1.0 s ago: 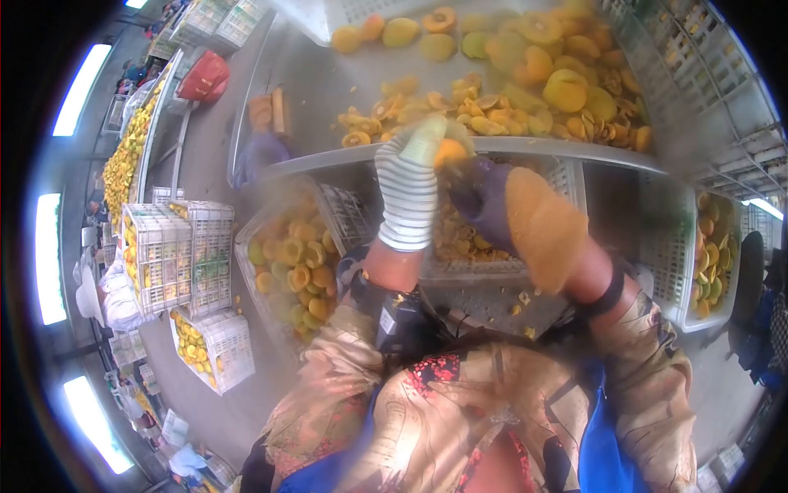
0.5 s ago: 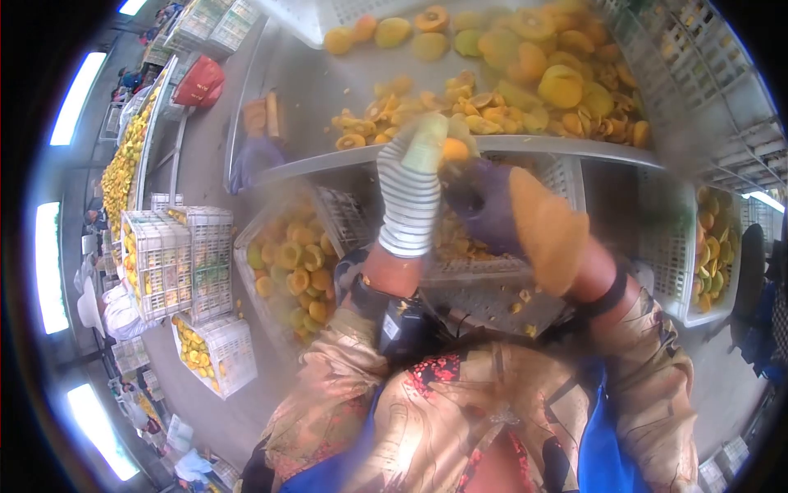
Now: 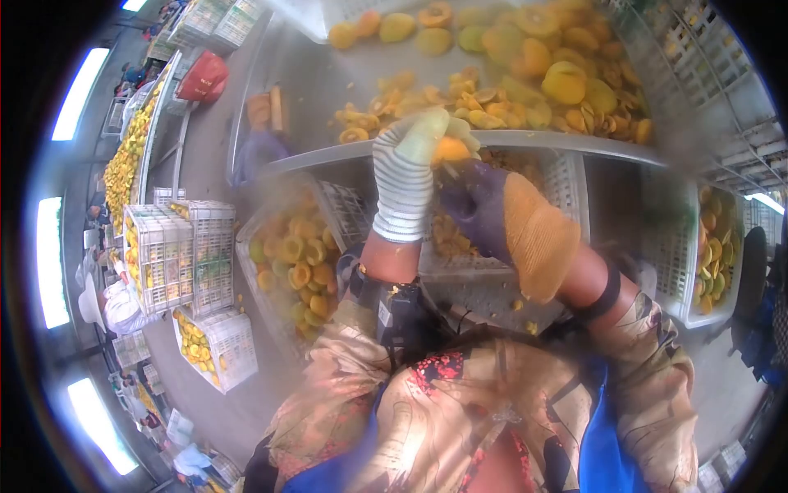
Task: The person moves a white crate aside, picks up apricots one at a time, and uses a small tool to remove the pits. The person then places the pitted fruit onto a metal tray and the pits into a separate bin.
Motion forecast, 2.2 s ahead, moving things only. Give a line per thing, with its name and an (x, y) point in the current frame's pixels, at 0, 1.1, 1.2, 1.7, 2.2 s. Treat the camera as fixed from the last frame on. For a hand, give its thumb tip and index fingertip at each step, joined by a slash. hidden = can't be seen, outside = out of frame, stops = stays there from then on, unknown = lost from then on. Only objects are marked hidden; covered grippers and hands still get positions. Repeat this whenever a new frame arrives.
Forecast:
yellow-orange apricot half: (451, 150) (341, 178) (281, 223) hidden hidden
red-blushed apricot half: (368, 25) (368, 25) (368, 25) (369, 18) (386, 81)
small metal pitting tool: (449, 171) (433, 207) (440, 200) (480, 162) (526, 121)
left hand: (440, 117)/(463, 131) (310, 147)/(337, 150) (261, 194)/(278, 191) (359, 22)/(354, 16) (357, 69)/(388, 63)
right hand: (442, 192)/(453, 198) (436, 222)/(440, 207) (453, 225)/(470, 219) (500, 190)/(513, 195) (505, 163)/(497, 142)

